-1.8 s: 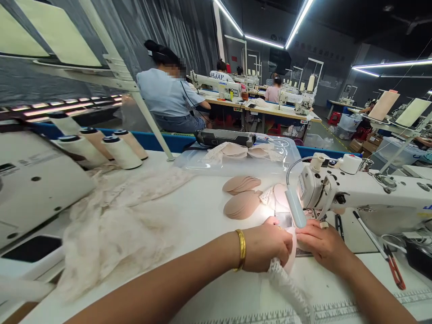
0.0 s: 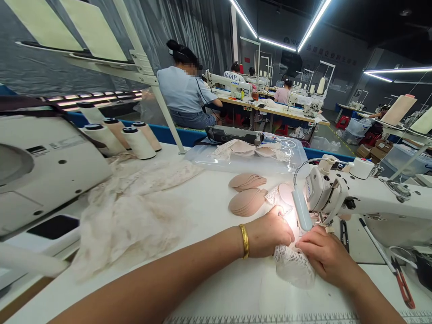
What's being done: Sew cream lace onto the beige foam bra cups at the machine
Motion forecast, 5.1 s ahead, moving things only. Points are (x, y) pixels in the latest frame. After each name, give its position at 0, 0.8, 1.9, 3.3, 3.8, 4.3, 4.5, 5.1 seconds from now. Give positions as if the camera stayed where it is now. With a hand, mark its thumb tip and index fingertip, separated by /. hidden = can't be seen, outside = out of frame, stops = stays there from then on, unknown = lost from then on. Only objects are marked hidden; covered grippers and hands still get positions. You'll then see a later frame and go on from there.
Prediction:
beige foam cup with cream lace: (292, 248) (299, 241) (294, 244) (299, 235) (300, 236) (296, 231) (294, 226) (288, 204)
left hand: (274, 239)/(276, 247) (290, 232)/(287, 241) (276, 250)/(282, 250) (278, 235)/(281, 243) (280, 236)/(281, 243) (283, 239)/(285, 245) (283, 247)/(288, 250) (285, 221)/(289, 226)
right hand: (307, 249)/(296, 251) (317, 234)/(308, 231) (313, 237)/(307, 244) (317, 237)/(302, 228) (318, 230)/(310, 230) (315, 242)/(306, 246) (312, 244)/(304, 248) (312, 239)/(303, 240)

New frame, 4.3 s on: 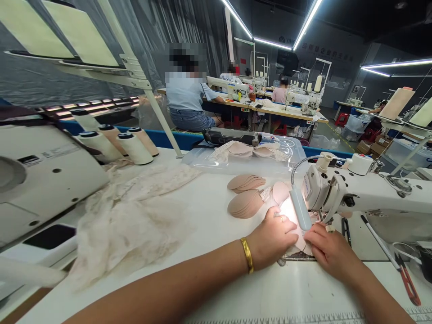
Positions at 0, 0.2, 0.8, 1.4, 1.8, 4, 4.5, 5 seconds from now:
beige foam cup with cream lace: (297, 230) (295, 226) (288, 203) (283, 223) (285, 220) hidden hidden hidden
stack of beige foam cups: (246, 204) (246, 204) (246, 204) (219, 227) (221, 234) stops
black thread snips: (346, 230) (346, 230) (346, 230) (346, 230) (346, 230) (346, 230) (346, 230) (336, 249)
left hand: (284, 240)/(286, 245) (284, 247)/(289, 251) (286, 221)/(290, 225) (275, 240)/(275, 239) (282, 256)/(282, 255) (129, 193)/(117, 188) unknown
right hand: (317, 241)/(307, 245) (314, 243)/(306, 248) (313, 238)/(304, 240) (314, 239)/(304, 239) (313, 240)/(302, 238) (313, 253)/(305, 250) (355, 250)/(341, 239) (340, 254)/(333, 248)

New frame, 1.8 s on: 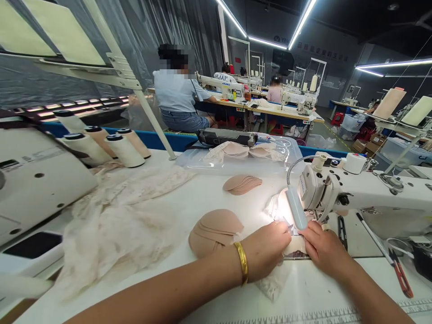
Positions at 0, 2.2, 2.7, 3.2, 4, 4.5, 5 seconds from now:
black thread snips: (342, 231) (342, 231) (342, 231) (333, 247) (327, 259) (297, 257) hidden
cream lace piece: hidden hidden hidden (160, 254) (253, 250) (274, 250) (273, 278)
left hand: (279, 257)/(279, 256) (120, 198)/(106, 192) unknown
right hand: (310, 240)/(299, 238) (310, 252)/(302, 250) (351, 248)/(337, 238) (336, 252)/(330, 247) (319, 266)/(321, 268) (295, 266)/(291, 252) (294, 252)/(294, 261)

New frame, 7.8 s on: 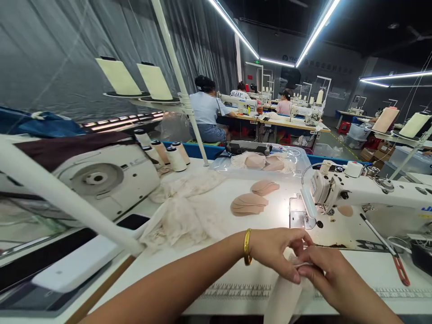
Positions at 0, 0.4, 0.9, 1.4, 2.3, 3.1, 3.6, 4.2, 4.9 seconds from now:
cream lace piece: (289, 290) (288, 232) (293, 225) (292, 226) (296, 222) (296, 221) (287, 224) (286, 258) (288, 254)
single beige foam cup: (292, 274) (286, 227) (297, 226) (300, 232) (303, 227) (304, 224) (298, 229) (292, 262) (294, 255)
left hand: (299, 294)/(312, 251) (279, 229)/(270, 238) (291, 234)/(286, 239) (295, 234)/(291, 239) (302, 226)/(300, 231) (302, 224)/(300, 226) (297, 252)/(300, 249) unknown
right hand: (300, 265)/(299, 275) (304, 235)/(292, 234) (310, 233)/(299, 236) (312, 237)/(301, 242) (314, 231)/(307, 232) (314, 230)/(309, 234) (301, 226)/(303, 222) (303, 276)/(308, 251) (310, 275)/(313, 254)

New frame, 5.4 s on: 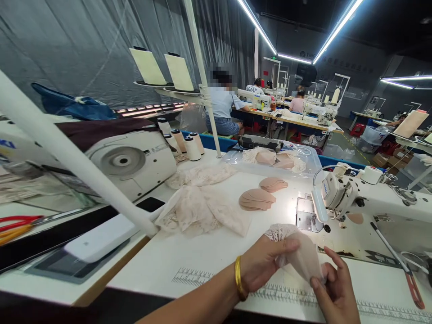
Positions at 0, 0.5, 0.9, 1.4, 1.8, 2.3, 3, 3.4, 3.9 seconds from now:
cream lace piece: (297, 249) (303, 270) (307, 267) (308, 263) (308, 262) (310, 245) (314, 239) (316, 235) (308, 237)
single beige foam cup: (304, 255) (309, 242) (310, 241) (310, 239) (310, 239) (310, 231) (313, 231) (314, 229) (308, 230)
left hand: (302, 251)/(307, 247) (295, 255)/(296, 261) (297, 252)/(301, 259) (299, 248)/(301, 255) (297, 248)/(301, 253) (296, 231)/(296, 236) (298, 223)/(298, 232) (305, 224)/(303, 231) (301, 244)/(309, 238)
right hand: (317, 278)/(323, 251) (324, 234)/(312, 240) (324, 236)/(312, 236) (326, 235)/(314, 233) (326, 236)/(315, 234) (324, 239)/(312, 237) (330, 237)/(319, 233) (330, 227)/(322, 225) (314, 242)/(310, 229)

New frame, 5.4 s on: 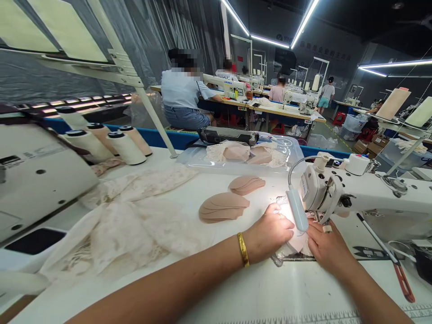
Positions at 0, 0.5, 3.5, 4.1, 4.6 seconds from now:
cream lace piece: (298, 237) (300, 236) (285, 217) stops
single beige foam cup: (298, 234) (299, 234) (287, 212) stops
cream lace piece: hidden hidden (220, 271) (255, 284) (263, 263)
left hand: (279, 233)/(281, 241) (282, 232)/(284, 239) (241, 244)/(223, 248) (263, 264)/(236, 274) (248, 187)/(250, 180)
right hand: (312, 235)/(299, 225) (315, 230)/(310, 227) unknown

